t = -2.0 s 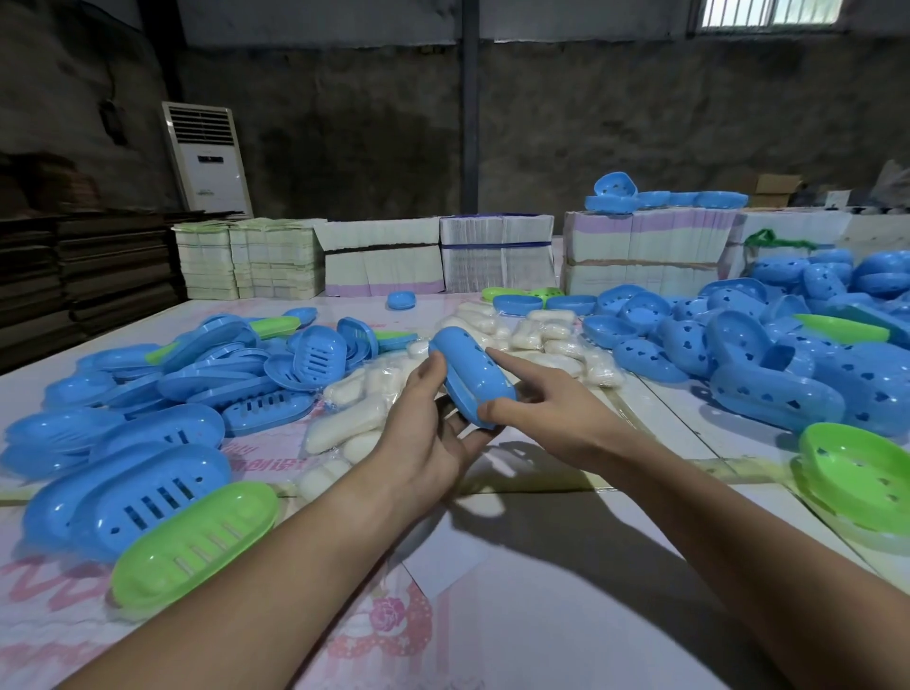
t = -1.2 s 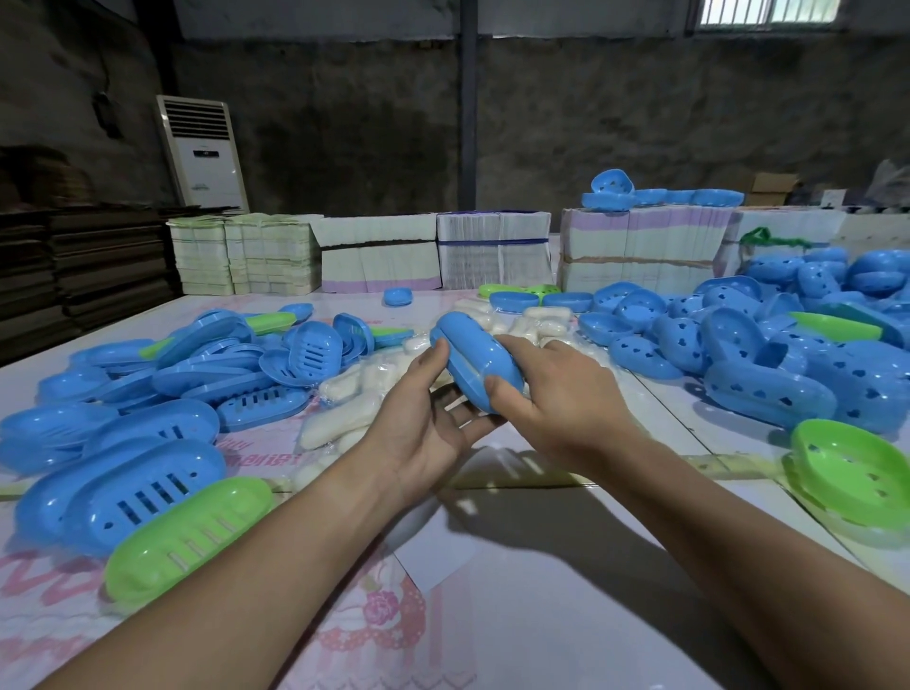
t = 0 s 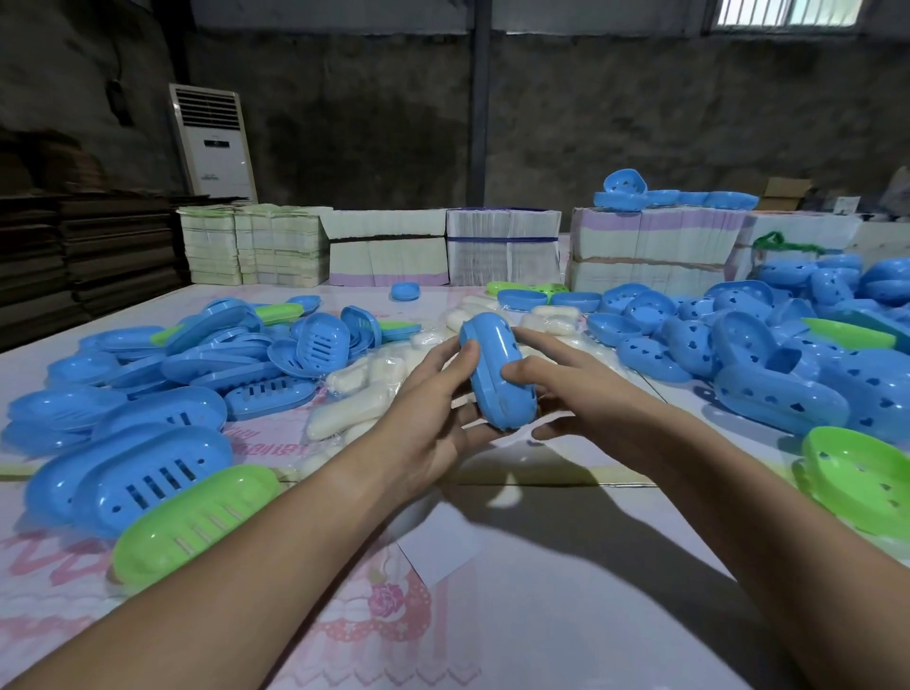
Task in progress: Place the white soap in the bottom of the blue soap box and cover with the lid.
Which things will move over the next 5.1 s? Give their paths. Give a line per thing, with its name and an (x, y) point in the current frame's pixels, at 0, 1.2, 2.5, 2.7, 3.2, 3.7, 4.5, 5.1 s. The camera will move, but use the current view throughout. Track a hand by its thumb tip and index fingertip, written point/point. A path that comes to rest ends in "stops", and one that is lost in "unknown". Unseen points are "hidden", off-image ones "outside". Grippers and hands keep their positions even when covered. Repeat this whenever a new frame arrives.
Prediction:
blue soap box with lid: (498, 371) (507, 381) (511, 374) (512, 379) (511, 374) (502, 367) (492, 361) (480, 351)
left hand: (476, 344)/(487, 337) (491, 348)/(497, 342) (498, 352)/(495, 338) (499, 359)/(501, 341) (496, 356)/(501, 337) (488, 352)/(493, 328) (481, 347)/(481, 327) (474, 341)/(468, 315)
right hand: (502, 371)/(493, 331) (500, 349)/(495, 334) (516, 338)/(509, 336) (515, 340)/(506, 340) (518, 328)/(514, 309) (515, 384)/(501, 304) (508, 374)/(498, 307) (487, 349)/(483, 307)

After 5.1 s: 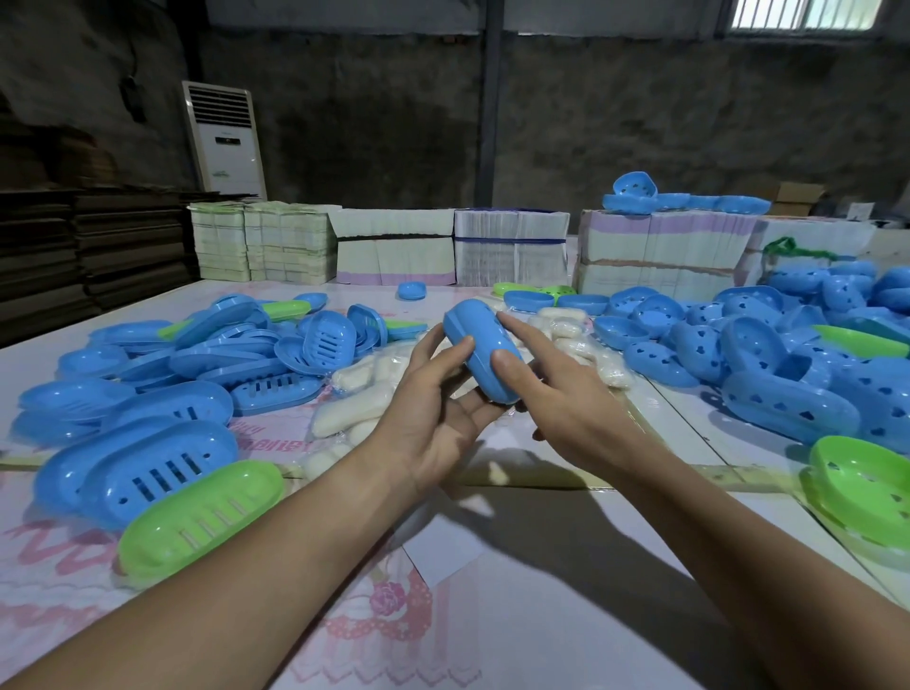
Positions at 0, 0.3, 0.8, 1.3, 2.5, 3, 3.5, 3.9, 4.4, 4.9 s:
blue soap box with lid: (486, 351) (504, 359) (511, 366) (521, 361) outside outside outside outside hidden hidden
left hand: (481, 342)/(475, 316) (498, 355)/(482, 314) (507, 360)/(496, 318) (513, 357)/(496, 310) unknown
right hand: (494, 350)/(490, 307) (507, 342)/(506, 308) (509, 352)/(505, 308) (512, 353)/(514, 301) outside outside (756, 325)/(747, 316) (504, 350)/(489, 348) (477, 392)/(465, 378) (458, 415)/(446, 400)

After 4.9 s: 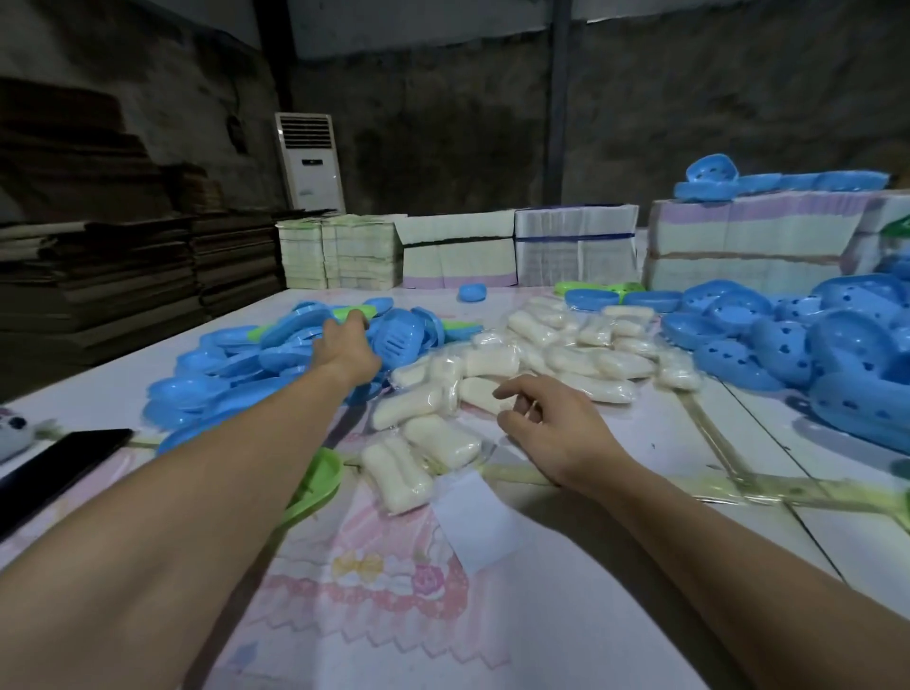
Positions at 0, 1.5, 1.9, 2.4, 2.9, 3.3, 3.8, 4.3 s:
blue slotted soap box bottom: (397, 337) (455, 346) (459, 337) (483, 353) (504, 367) (498, 362) (508, 369) (517, 376)
wrapped white soap bar: (486, 396) hidden (497, 403) (566, 373) (511, 349) (505, 348) (513, 356) (522, 368)
blue perforated soap box lid: (866, 410) (866, 410) (866, 410) (866, 410) (866, 410) (866, 410) (866, 410) (887, 410)
left hand: (363, 361)/(361, 327) (431, 308)/(479, 317) (436, 308)/(482, 317) (461, 323)/(482, 328) (499, 337)/(494, 317) (492, 331)/(491, 314) (488, 329)/(519, 336) (496, 337)/(538, 344)
right hand: (503, 413)/(491, 398) (479, 412)/(497, 388) (478, 423)/(493, 418) (573, 357)/(579, 376) (521, 356)/(522, 329) (510, 356)/(506, 340) (579, 332)/(570, 317) (777, 396)/(764, 360)

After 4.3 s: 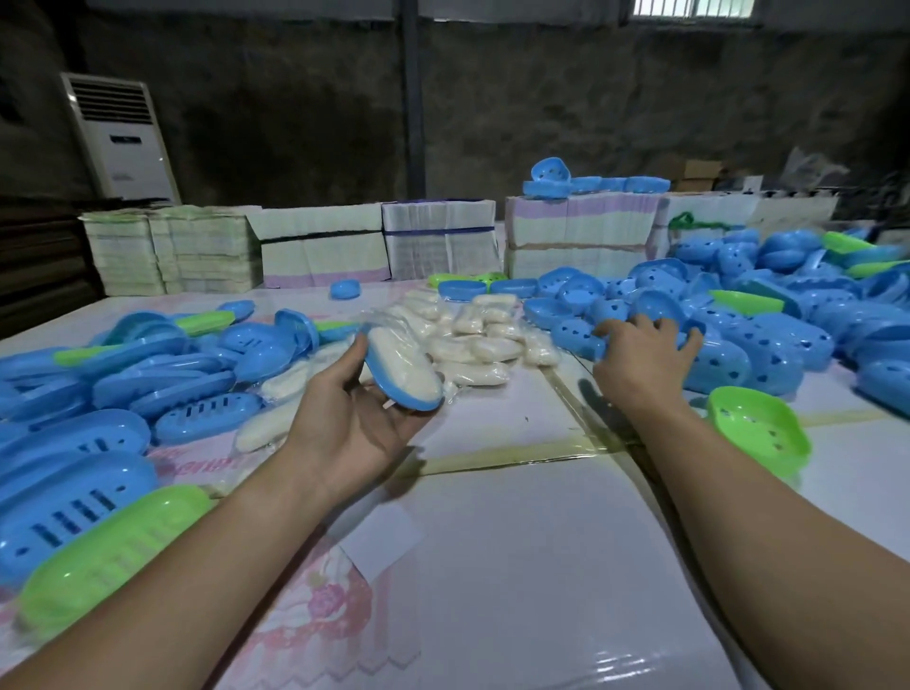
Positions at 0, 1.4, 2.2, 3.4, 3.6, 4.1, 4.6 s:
blue slotted soap box bottom: (400, 373) (402, 390) (405, 396) (397, 411) (394, 411) (383, 391) (385, 391)
wrapped white soap bar: (404, 364) (402, 386) (412, 392) (408, 411) (408, 415) hidden hidden
blue perforated soap box lid: (682, 363) (479, 350) (440, 383) (421, 380) (413, 385) (399, 380) (397, 382)
left hand: (374, 335)/(416, 338) (381, 350)/(424, 346) (395, 352)/(444, 354) (399, 348)/(424, 347) (398, 346)/(420, 341) (388, 336)/(402, 326) (371, 337)/(415, 346)
right hand: (613, 362)/(601, 334) (507, 314)/(514, 267) (433, 362)/(440, 321) (412, 368)/(414, 315) (404, 378)/(412, 315) (396, 382)/(414, 312) (389, 384)/(408, 316)

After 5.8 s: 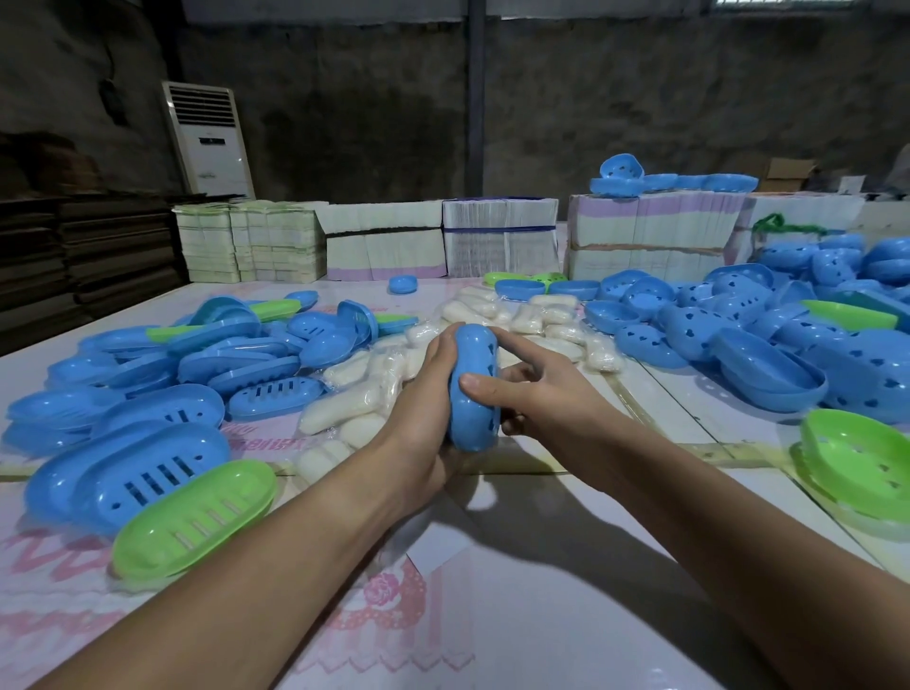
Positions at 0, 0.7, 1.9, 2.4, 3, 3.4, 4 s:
blue slotted soap box bottom: (462, 388) (677, 338) hidden outside hidden hidden hidden
blue perforated soap box lid: (476, 387) (707, 333) outside outside hidden hidden hidden
blue slotted soap box bottom: (328, 347) (328, 347) (328, 347) (328, 347) hidden hidden (378, 290)
left hand: (454, 325)/(490, 344) (436, 308)/(490, 311) (444, 335)/(480, 354) (453, 341)/(490, 358) (394, 346)/(406, 335) (351, 350)/(303, 311) (408, 313)/(350, 277)
right hand: (463, 388)/(473, 331) (638, 344)/(664, 263) outside (559, 303)/(547, 300) (461, 390)/(443, 378) (459, 397)/(440, 385) (472, 386)/(452, 373)

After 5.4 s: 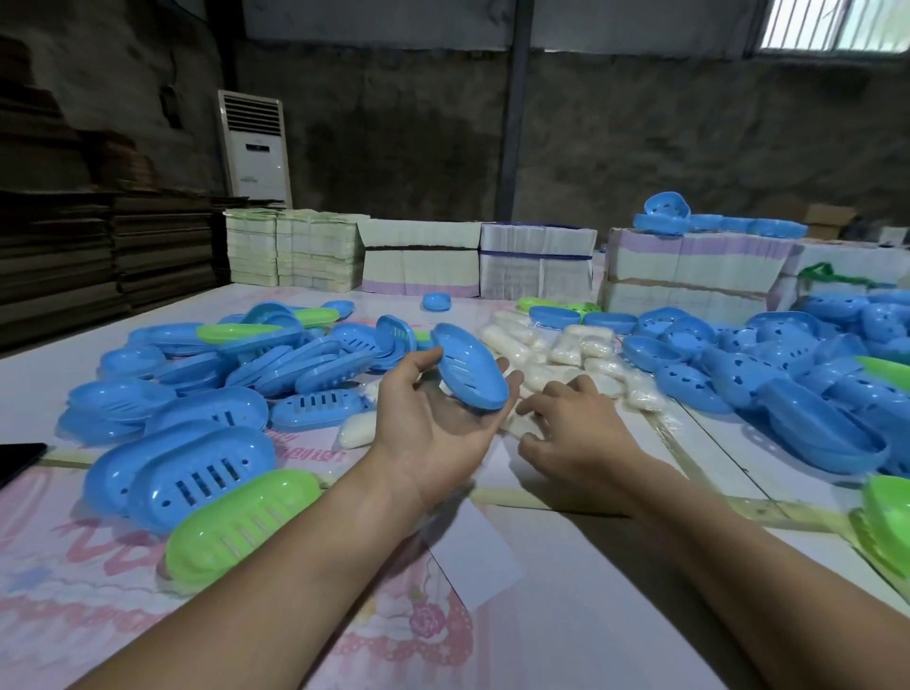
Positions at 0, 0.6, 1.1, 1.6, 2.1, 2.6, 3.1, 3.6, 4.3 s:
blue slotted soap box bottom: (471, 366) (484, 374) (471, 379) (474, 376) (509, 404) (510, 405) (514, 409) (514, 408) (536, 418)
wrapped white soap bar: (522, 424) (515, 437) (523, 432) (550, 419) (534, 376) (533, 398) (530, 403) (524, 404) (567, 415)
left hand: (453, 344)/(480, 338) (465, 359)/(490, 348) (442, 349)/(488, 355) (443, 348)/(482, 352) (510, 377)/(513, 351) (506, 365)/(514, 341) (504, 364)/(514, 350) (490, 364)/(529, 373) (501, 374)/(541, 377)
right hand: (520, 430)/(515, 399) (496, 433)/(501, 407) (507, 444)/(504, 396) (523, 402)/(520, 354) (507, 369)/(529, 309) (500, 392)/(504, 343) (502, 372)/(492, 347) (616, 372)/(615, 346) (733, 423)/(750, 393)

